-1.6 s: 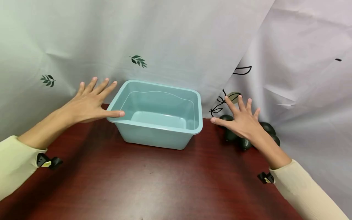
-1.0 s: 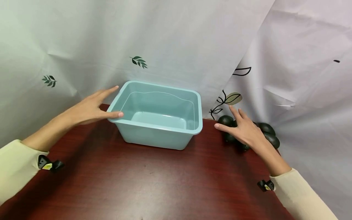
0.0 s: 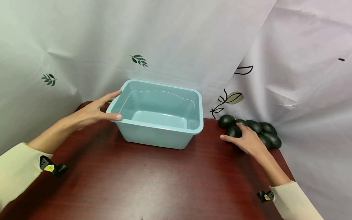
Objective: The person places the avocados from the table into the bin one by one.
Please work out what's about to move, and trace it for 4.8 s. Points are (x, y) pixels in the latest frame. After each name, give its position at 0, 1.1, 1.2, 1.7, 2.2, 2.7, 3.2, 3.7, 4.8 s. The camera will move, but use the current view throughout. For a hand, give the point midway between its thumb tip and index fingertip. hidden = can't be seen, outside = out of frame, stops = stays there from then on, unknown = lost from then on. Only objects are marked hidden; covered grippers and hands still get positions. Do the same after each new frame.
dark green avocado: (234, 132) (227, 132) (226, 131) (227, 131) (226, 132) (227, 132) (228, 127) (227, 119) (221, 101)
right hand: (230, 129) (226, 132) (226, 131) (228, 131) (228, 131) (229, 130) (230, 126) (229, 119) (222, 100)

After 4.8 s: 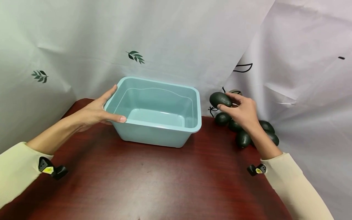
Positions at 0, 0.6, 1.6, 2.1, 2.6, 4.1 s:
dark green avocado: (221, 100) (211, 96) (193, 98) (189, 97) (189, 93) (162, 123)
right hand: (221, 99) (212, 95) (193, 97) (188, 96) (188, 91) (197, 92)

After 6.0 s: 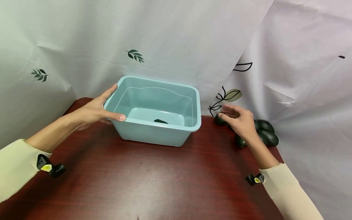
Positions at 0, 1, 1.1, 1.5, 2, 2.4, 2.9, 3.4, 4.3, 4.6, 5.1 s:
dark green avocado: (240, 140) (240, 140) (240, 140) (240, 140) (240, 140) (242, 138) (241, 137) (241, 137) (243, 136) (245, 133) (244, 126)
right hand: (220, 110) (234, 120) (235, 121) (241, 126) (249, 130) (249, 136) (243, 136) (242, 137) (246, 136) (248, 132) (246, 125)

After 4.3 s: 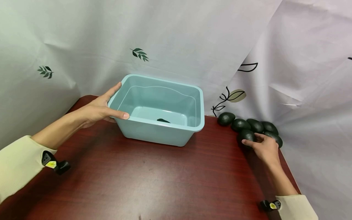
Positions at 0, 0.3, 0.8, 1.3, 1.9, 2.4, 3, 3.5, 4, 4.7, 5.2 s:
dark green avocado: (247, 137) (249, 134) (248, 127) (247, 120) (241, 112) (235, 106) (231, 102) (227, 96) (222, 93) (214, 88) (205, 84)
right hand: (250, 137) (252, 133) (250, 126) (249, 119) (241, 111) (236, 104) (231, 100) (227, 96) (221, 92) (213, 87) (205, 84)

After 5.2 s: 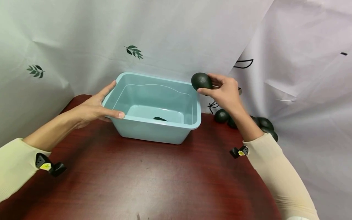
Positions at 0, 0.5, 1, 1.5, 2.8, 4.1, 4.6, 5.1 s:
dark green avocado: (201, 82) (194, 82) (187, 82) (181, 83) (179, 114) stops
right hand: (201, 81) (192, 81) (186, 82) (179, 82) (187, 85) (201, 91) (205, 94) (209, 97)

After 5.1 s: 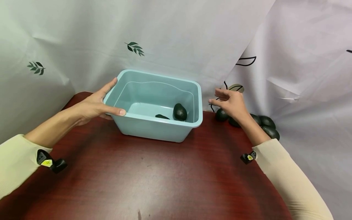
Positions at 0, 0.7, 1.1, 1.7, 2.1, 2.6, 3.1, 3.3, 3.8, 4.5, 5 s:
dark green avocado: (222, 115) (222, 115) (222, 115) (222, 115) (224, 115) (222, 116) (215, 117) (214, 117) (213, 116) stops
right hand: (211, 95) (218, 102) (221, 103) (226, 108) (224, 110) (222, 111) (215, 115) (214, 116) (214, 115) stops

